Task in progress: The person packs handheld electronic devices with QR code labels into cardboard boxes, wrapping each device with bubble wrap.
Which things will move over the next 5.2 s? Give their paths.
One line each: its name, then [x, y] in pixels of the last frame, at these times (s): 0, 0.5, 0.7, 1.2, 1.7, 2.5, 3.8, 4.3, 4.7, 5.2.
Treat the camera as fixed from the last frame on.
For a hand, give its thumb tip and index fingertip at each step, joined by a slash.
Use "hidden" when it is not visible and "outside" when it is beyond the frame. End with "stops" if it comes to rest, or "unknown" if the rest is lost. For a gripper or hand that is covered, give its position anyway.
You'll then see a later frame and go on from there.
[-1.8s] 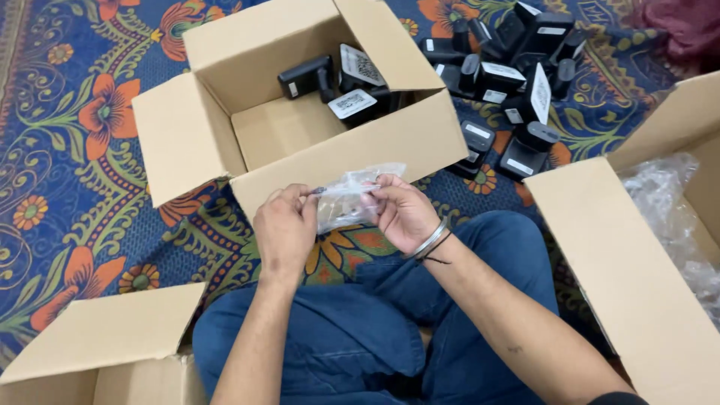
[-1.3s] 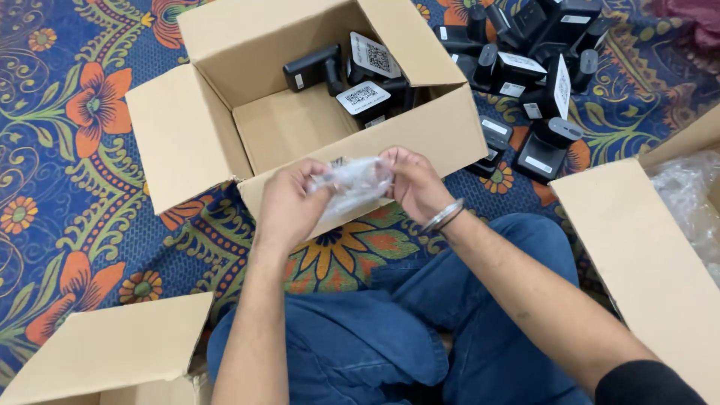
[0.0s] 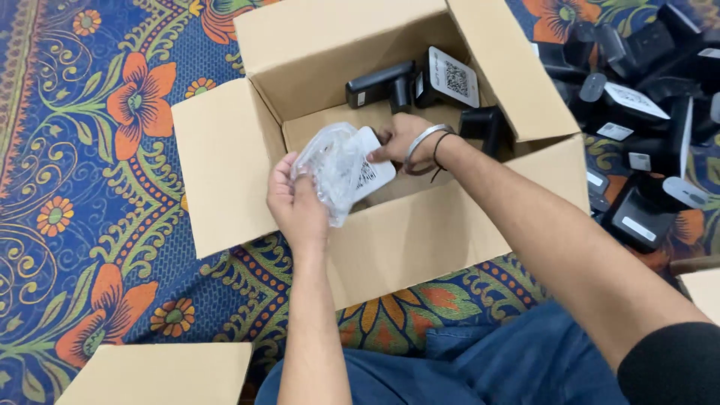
black QR code device: [367, 166] [509, 278] [492, 268] [486, 276] [535, 308] [557, 376] [490, 331] [487, 313] outside outside
clear plastic bag: [334, 169] [413, 210] [449, 215] [492, 270] [529, 292] [546, 365] [484, 326] [483, 308] outside outside
left hand: [303, 166]/[309, 160] [388, 209]/[388, 206] [426, 224]/[436, 219] [549, 318]/[545, 303] [631, 366]/[631, 348] [480, 367]/[481, 363] [474, 310]/[456, 309] [502, 339]/[487, 318] outside outside
right hand: [374, 171]/[385, 169] [569, 308]/[522, 283] [541, 298]/[504, 275] [517, 308]/[505, 283] [559, 297]/[564, 267] [629, 365]/[637, 358] [500, 289]/[513, 283] [462, 262]/[466, 265] [436, 341]/[411, 348] outside

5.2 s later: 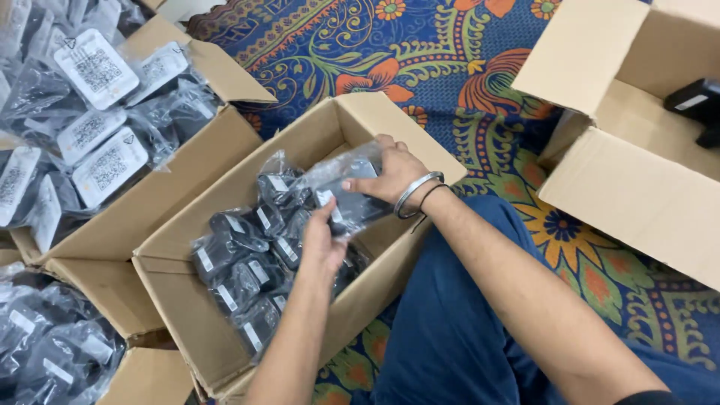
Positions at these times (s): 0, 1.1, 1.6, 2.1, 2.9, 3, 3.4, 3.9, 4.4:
black QR code device: [354, 200] [381, 250] [408, 247] stops
clear plastic bag: [349, 191] [381, 250] [405, 242] stops
clear plastic bag: hidden hidden hidden outside outside outside outside [714, 254] outside
left hand: [332, 198]/[338, 196] [367, 236]/[356, 231] outside outside outside outside outside [706, 209]/[674, 198] [717, 123]/outside
right hand: [348, 189]/[383, 138] [385, 219]/[373, 205] outside outside outside outside outside outside outside

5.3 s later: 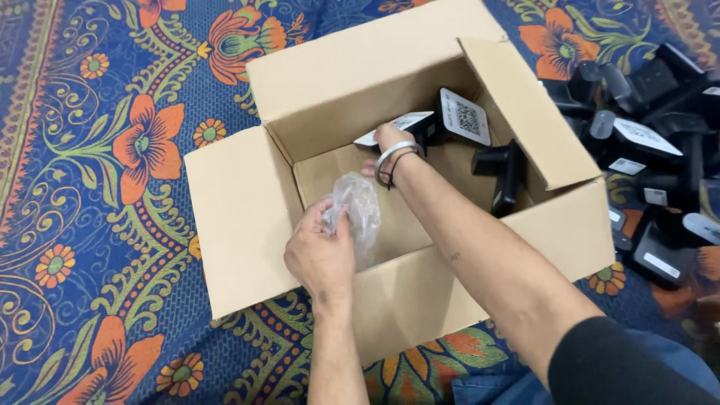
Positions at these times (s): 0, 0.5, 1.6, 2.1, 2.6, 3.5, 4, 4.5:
black QR code device: [399, 129] [586, 275] [524, 362] [527, 334] outside [556, 400] [527, 370] [514, 362]
clear plastic bag: [356, 216] [421, 270] [481, 385] [516, 345] outside outside [533, 372] [524, 361]
left hand: [346, 209]/[331, 201] [456, 273]/[439, 248] [572, 364]/[562, 343] outside outside outside/[503, 376] [507, 350]/[503, 344] [492, 334]/[494, 343]
right hand: [377, 135]/[379, 134] [689, 322]/[624, 301] [592, 379]/[550, 343] [580, 352]/[551, 342] [602, 386]/[596, 366] [632, 375]/[615, 364] [658, 355]/[627, 320] [562, 327]/[548, 328]

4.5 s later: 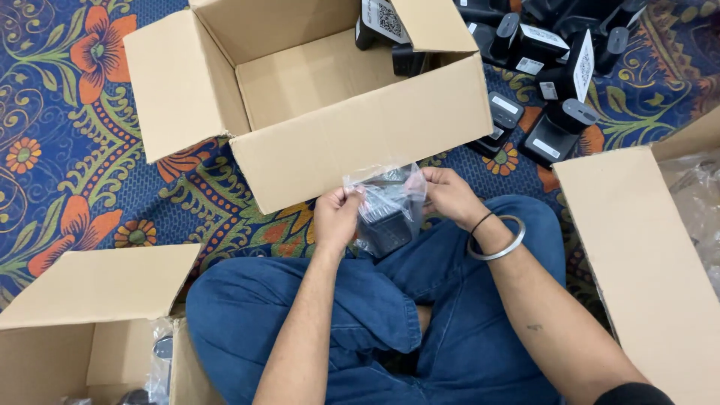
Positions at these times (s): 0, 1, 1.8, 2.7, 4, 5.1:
black QR code device: [385, 219] [379, 232] [366, 235] [0, 403] [96, 370] [80, 375]
clear plastic bag: [385, 210] [379, 230] [367, 238] outside [92, 374] [80, 375]
left hand: [360, 189]/[365, 199] [340, 216]/[324, 205] [367, 227]/[351, 210] outside [129, 377]/[135, 371] [141, 378]/[107, 356]
right hand: [411, 183]/[405, 187] [375, 208]/[389, 204] [372, 230]/[365, 210] [31, 376]/[33, 351] [115, 351]/[109, 325] [64, 395]/[55, 383]

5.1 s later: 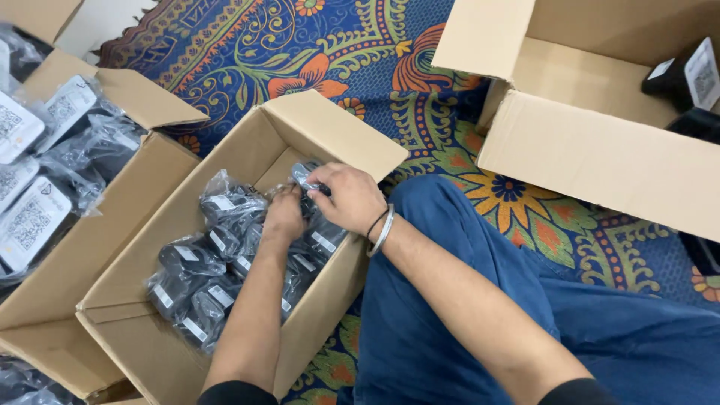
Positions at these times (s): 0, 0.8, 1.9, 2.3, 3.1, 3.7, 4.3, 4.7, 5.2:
black QR code device: [309, 186] hidden hidden hidden [362, 197] stops
black QR code device: [689, 77] [689, 77] [689, 77] [689, 77] [689, 77] [689, 77] [689, 77] [689, 77] [706, 99]
clear plastic bag: [309, 186] hidden hidden hidden [362, 197] stops
clear plastic bag: hidden hidden outside outside [665, 186] [640, 141] [585, 114] [666, 109] [616, 116]
left hand: [304, 218]/[298, 185] outside outside outside [632, 221]/[643, 171] [655, 160]/[680, 120] [632, 147]/[655, 112] [657, 68]/[647, 67] [611, 76]/[603, 81]
right hand: [314, 193]/[312, 180] outside outside outside [634, 232]/[650, 218] [662, 193]/[650, 184] [643, 166]/[651, 153] [718, 96]/outside [669, 133]/[684, 117]

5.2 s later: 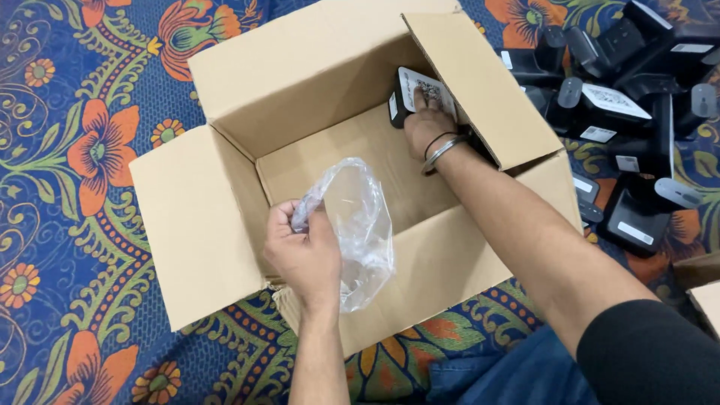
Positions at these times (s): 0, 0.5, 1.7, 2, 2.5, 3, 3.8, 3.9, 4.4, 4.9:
black QR code device: [421, 96] [373, 120] [509, 375] outside [406, 375] [408, 355] outside [459, 400] [464, 386] [460, 352]
clear plastic bag: [353, 233] [322, 238] outside outside [386, 385] [412, 378] [447, 404] [466, 392] [465, 385] [479, 378]
left hand: [313, 202]/[311, 210] [279, 217]/[273, 205] [401, 339]/[377, 324] [413, 352]/[413, 346] [525, 375]/[519, 358] [545, 394]/[534, 376] [372, 322]/[335, 314] [361, 343]/[325, 329] [428, 396]/[354, 382] outside
right hand: [422, 141]/[421, 117] [378, 118]/[380, 98] outside/[522, 356] [491, 396]/[464, 358] [465, 376]/[452, 369] [462, 346]/[451, 330] outside/[466, 385] outside/[479, 383] [503, 396]/[483, 348] [496, 389]/[484, 363]

